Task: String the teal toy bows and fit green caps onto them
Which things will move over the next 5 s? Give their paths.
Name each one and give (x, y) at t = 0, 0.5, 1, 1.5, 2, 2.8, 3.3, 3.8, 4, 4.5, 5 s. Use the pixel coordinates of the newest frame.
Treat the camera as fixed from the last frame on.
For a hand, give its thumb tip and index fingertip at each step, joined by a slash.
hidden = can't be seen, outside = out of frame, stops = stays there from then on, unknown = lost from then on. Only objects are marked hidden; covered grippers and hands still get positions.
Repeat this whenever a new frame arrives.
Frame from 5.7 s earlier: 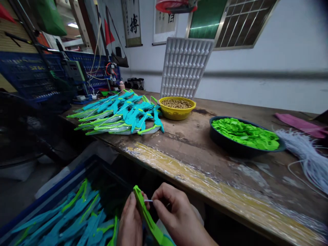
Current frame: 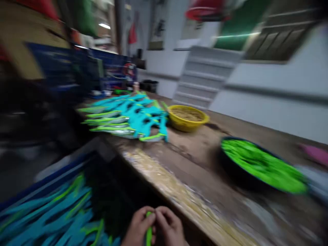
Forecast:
teal toy bow with green tips: (149, 232) outside outside outside outside outside outside outside outside outside outside
left hand: (157, 212)/(158, 217) (192, 233)/(186, 235) (188, 228)/(180, 232) (188, 228)/(178, 239) (186, 231)/(178, 241) (183, 234)/(176, 243) (181, 234)/(173, 241) (181, 232)/(173, 243) (181, 231)/(173, 243) (181, 232)/(173, 245) (183, 233)/(176, 243)
right hand: (162, 211)/(159, 219) (194, 227)/(184, 231) (187, 226)/(182, 225) (183, 229)/(184, 239) (186, 236)/(185, 244) (187, 242)/(177, 242) (184, 245)/outside (186, 240)/outside (188, 242)/outside outside outside/(182, 244)

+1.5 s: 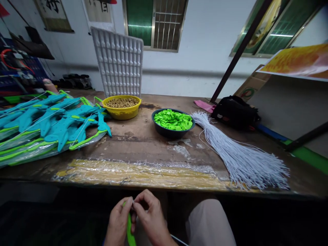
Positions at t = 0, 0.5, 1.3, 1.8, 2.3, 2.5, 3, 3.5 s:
teal toy bow with green tips: (130, 234) (131, 240) outside outside outside stops
white string: (178, 240) (184, 245) outside outside outside outside outside outside
left hand: (135, 197)/(134, 212) (135, 200)/(134, 213) (131, 205)/(131, 216) (128, 208)/(128, 217) (128, 206)/(128, 219) (129, 205)/(129, 219) (128, 206)/(129, 221) (130, 206)/(130, 217)
right hand: (132, 202)/(136, 208) (134, 204)/(135, 211) (132, 209)/(127, 217) (130, 214)/(129, 222) (131, 209)/(136, 217) (133, 208)/(138, 218) (137, 211)/(141, 221) (130, 217)/(131, 214)

